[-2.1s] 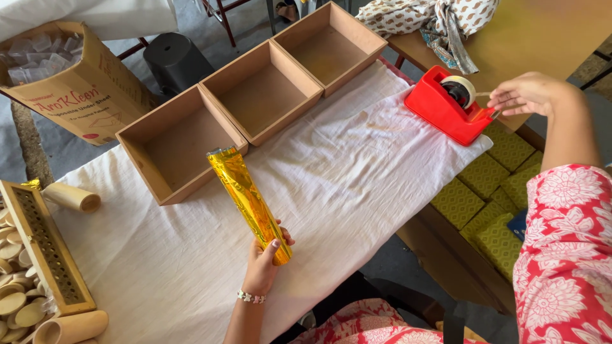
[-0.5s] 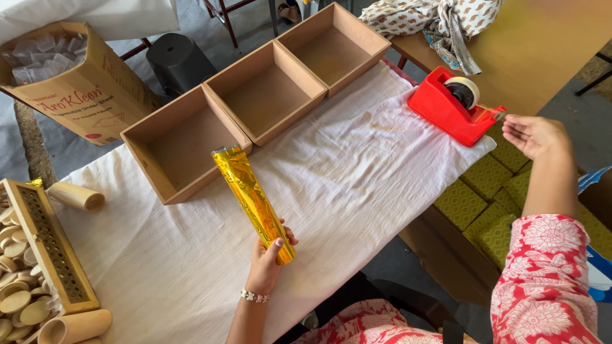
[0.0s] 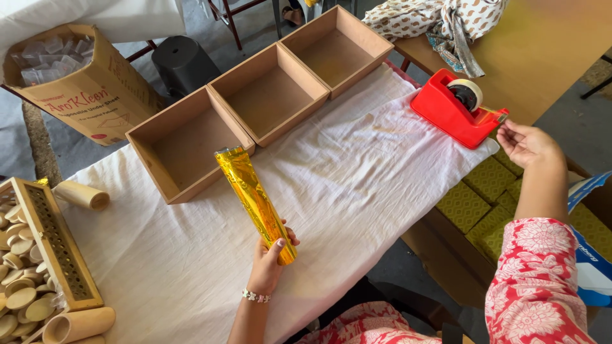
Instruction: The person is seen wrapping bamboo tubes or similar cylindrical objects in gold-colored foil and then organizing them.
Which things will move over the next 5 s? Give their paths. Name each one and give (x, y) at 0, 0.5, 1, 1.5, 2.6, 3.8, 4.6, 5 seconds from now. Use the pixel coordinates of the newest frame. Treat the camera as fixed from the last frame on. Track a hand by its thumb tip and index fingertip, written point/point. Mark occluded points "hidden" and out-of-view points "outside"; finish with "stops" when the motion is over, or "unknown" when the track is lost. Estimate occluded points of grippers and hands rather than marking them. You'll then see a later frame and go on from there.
gold foil-wrapped tube: (256, 205) (256, 205) (249, 205) (230, 215) (226, 217) (250, 211) (257, 234) (256, 246)
piece of clear tape: (499, 118) (491, 139) (340, 207) (260, 239) (248, 243) hidden hidden hidden
left hand: (283, 238)/(284, 222) (283, 234)/(284, 218) (272, 235)/(277, 221) (252, 243)/(260, 232) (260, 244)/(261, 234) (275, 257)/(268, 239) (241, 250)/(241, 239) (246, 249)/(242, 241)
right hand: (510, 121)/(507, 122) (504, 130)/(503, 133) (339, 196)/(335, 192) (261, 231)/(257, 231) (248, 239)/(248, 234) (257, 246)/(250, 227) (264, 254)/(257, 232) (265, 240)/(260, 237)

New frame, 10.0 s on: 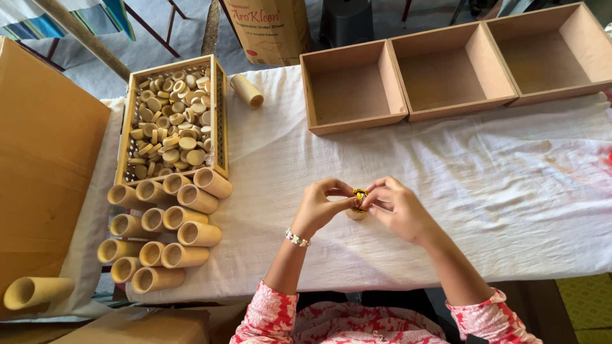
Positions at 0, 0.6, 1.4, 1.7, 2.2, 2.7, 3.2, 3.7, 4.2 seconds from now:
round wooden cap: hidden hidden hidden hidden hidden hidden (314, 159) (359, 199) (356, 204)
left hand: (355, 201)/(351, 193) (358, 203)/(354, 195) (356, 203)/(351, 198) (356, 201)/(355, 194) (194, 158)/(191, 162) (186, 139)/(178, 137) (313, 169)/(312, 156) (356, 213)/(360, 200) (360, 212)/(356, 197)
right hand: (369, 208)/(365, 206) (363, 207)/(363, 194) (363, 210)/(362, 198) (362, 205)/(362, 193) (365, 203)/(354, 191) stops

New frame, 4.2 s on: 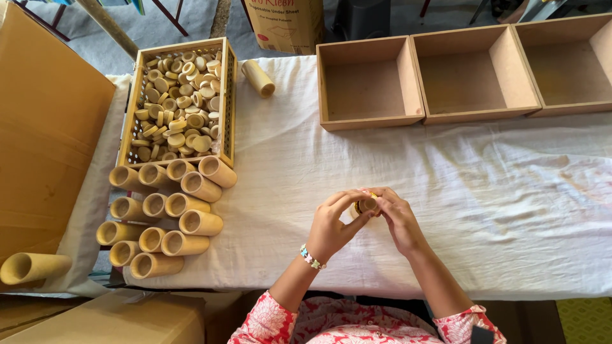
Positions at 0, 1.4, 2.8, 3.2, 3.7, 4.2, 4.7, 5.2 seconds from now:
left hand: (371, 212)/(368, 196) (365, 199)/(369, 190) (369, 208)/(368, 188) (355, 202)/(355, 180) (356, 199)/(359, 181) (369, 205)/(370, 187) (364, 196)/(375, 190) (362, 196)/(373, 194)
right hand: (381, 198)/(363, 194) (372, 198)/(365, 193) (373, 204)/(368, 188) (361, 220)/(370, 180) (361, 219)/(366, 192) (377, 198)/(370, 190) (375, 198)/(366, 190) (374, 200)/(365, 193)

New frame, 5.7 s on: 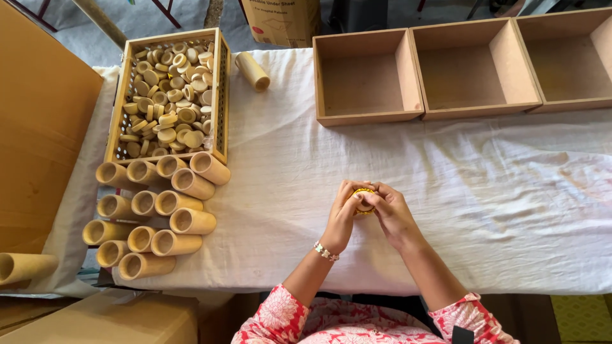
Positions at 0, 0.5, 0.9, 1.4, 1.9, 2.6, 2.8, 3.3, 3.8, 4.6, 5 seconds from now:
gold foil-wrapped tube: (363, 204) (364, 201) (366, 201) (366, 204) (361, 96) (334, 53) (330, 50) (331, 49) (328, 53) stops
round wooden cap: (363, 200) (364, 197) (366, 198) (368, 198) (366, 80) (335, 42) stops
bare bamboo tube: (192, 222) (192, 222) (192, 222) (192, 222) (192, 222) (192, 222) (192, 222) (192, 222) (192, 222) (192, 222) (206, 216)
left hand: (358, 195)/(372, 192) (348, 194)/(372, 188) (353, 193)/(373, 187) (341, 185)/(353, 175) (350, 199)/(339, 210) (346, 198)/(334, 212) (345, 198)/(332, 212) (346, 197)/(332, 212) (348, 200)/(340, 209) (204, 215)/(160, 218) (224, 209)/(190, 211)
right hand: (368, 194)/(359, 189) (362, 195)/(355, 191) (363, 194)/(357, 189) (362, 217)/(363, 192) (348, 111)/(358, 87) (328, 70)/(338, 46) (324, 67)/(336, 44) (326, 68)/(340, 44) (344, 191)/(346, 193) (335, 213)/(340, 212) (336, 213)/(341, 212)

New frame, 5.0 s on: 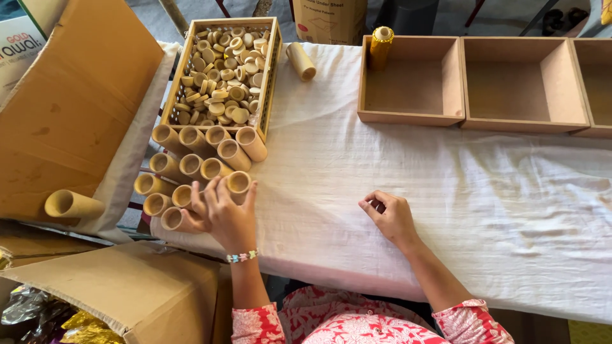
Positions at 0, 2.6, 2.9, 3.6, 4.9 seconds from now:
bare bamboo tube: (239, 186) (392, 203) (393, 200) (387, 193) (390, 195)
right hand: (361, 203)/(365, 204) (374, 216)/(385, 196) (374, 214)/(384, 193) (367, 206)/(379, 188) (371, 208)/(382, 187)

